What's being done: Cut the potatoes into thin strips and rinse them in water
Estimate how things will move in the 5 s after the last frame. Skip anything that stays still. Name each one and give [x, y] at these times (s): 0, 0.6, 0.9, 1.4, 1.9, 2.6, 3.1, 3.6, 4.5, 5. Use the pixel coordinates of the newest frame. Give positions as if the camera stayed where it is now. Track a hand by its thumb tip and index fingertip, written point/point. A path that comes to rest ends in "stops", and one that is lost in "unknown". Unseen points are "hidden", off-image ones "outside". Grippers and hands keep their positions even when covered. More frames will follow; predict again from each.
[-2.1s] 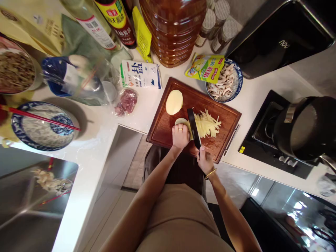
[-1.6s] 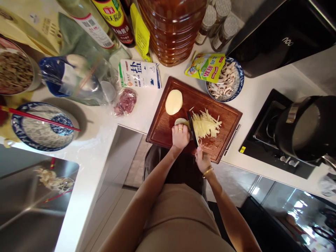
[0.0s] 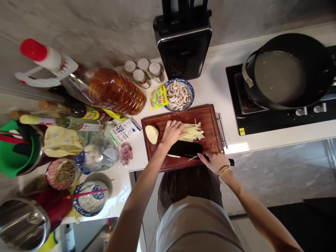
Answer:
black kitchen knife: [186, 149] [190, 130] [203, 128] [177, 146] [176, 147] [179, 140] [176, 143] [177, 142] [175, 143] [177, 138]
stack of potato slices: [174, 154] [174, 154] [174, 154] [169, 147] [170, 147] stops
pile of thin potato strips: [191, 132] [186, 137] [187, 134] stops
left hand: [187, 132]/[184, 129] [188, 143]/[189, 144] [175, 142]/[177, 137] [172, 149]/[172, 148] [175, 149]/[173, 146] stops
right hand: [199, 155]/[206, 158] [203, 146]/[208, 147] [211, 150]/[211, 155] [191, 165]/[194, 167] [189, 164]/[193, 164] [189, 156]/[189, 162] [187, 159]/[190, 167] [184, 155]/[188, 161] [187, 160]/[190, 168] [188, 154]/[192, 166]

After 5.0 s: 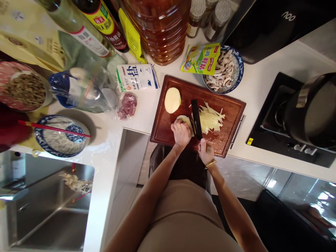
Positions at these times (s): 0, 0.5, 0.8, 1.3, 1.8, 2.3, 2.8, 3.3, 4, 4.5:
black kitchen knife: [196, 119] [191, 123] [191, 123] [194, 121] [193, 122] [194, 118] [192, 122] [190, 121] [196, 125] [194, 124]
left hand: [187, 127]/[186, 125] [187, 128]/[186, 125] [187, 127]/[186, 125] [186, 127]/[186, 125] [186, 127]/[186, 125] [186, 127]/[186, 125] [187, 128]/[186, 124] [186, 126]/[186, 124] [186, 127]/[186, 125] [193, 134]/[188, 128]

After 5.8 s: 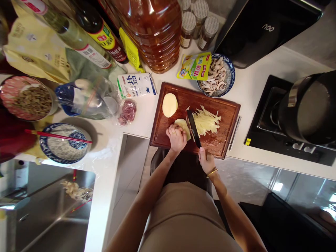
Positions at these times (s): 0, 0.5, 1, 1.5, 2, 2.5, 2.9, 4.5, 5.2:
black kitchen knife: [193, 128] [190, 128] [190, 123] [189, 126] [187, 123] [191, 124] [188, 125] hidden [188, 126]
right hand: [201, 148]/[198, 158] [196, 150]/[193, 150] [196, 141]/[193, 152] [196, 147]/[194, 157] [193, 142]/[192, 152] [198, 144]/[196, 157] [196, 146]/[195, 158] unknown

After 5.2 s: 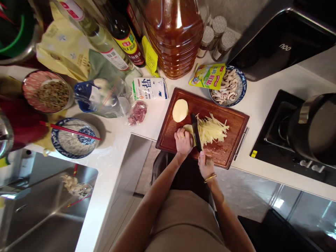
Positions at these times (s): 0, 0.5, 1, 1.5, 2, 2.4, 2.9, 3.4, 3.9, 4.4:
black kitchen knife: [196, 132] [196, 128] [198, 129] [201, 133] [198, 144] [201, 135] [239, 139] [233, 138] [226, 137] [195, 139]
stack of potato slices: [188, 132] [188, 132] [193, 136] [206, 140] [206, 140] [206, 140] [206, 140] [206, 140] [205, 138] [192, 135]
left hand: [191, 136]/[188, 133] [191, 135]/[189, 133] [194, 147]/[189, 141] [211, 142]/[206, 138] [212, 118]/[211, 118] [190, 134]/[189, 134] [214, 131]/[214, 131] [214, 130]/[213, 130] [202, 139]/[204, 135] [187, 134]/[184, 130]
right hand: [202, 153]/[196, 161] [202, 146]/[198, 157] [208, 151]/[206, 154] [211, 151]/[213, 152] [206, 162]/[205, 161] [207, 161]/[202, 167] [234, 163]/[223, 170] [231, 160]/[221, 167] [227, 162]/[217, 169] [200, 160]/[195, 164]

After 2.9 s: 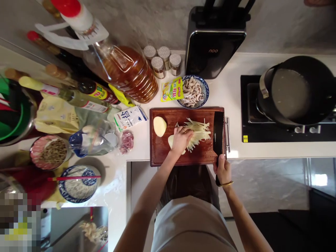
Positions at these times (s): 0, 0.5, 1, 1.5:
black kitchen knife: [218, 132] [212, 133] [206, 135] [182, 146]
left hand: [193, 134]/[194, 133] [190, 133]/[191, 133] [184, 144]/[185, 140] [173, 144]/[171, 141]
right hand: [221, 156]/[216, 165] [217, 154]/[212, 164] [213, 157]/[209, 167] [191, 164]/[190, 170]

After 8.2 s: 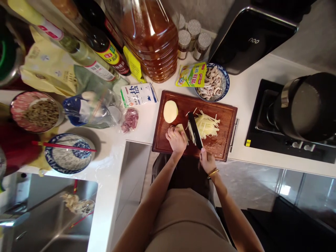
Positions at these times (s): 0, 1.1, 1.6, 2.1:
black kitchen knife: [195, 130] [185, 138] [194, 128] [187, 135]
right hand: [203, 149]/[200, 160] [191, 154]/[190, 154] [199, 147]/[194, 158] [194, 154]/[191, 161]

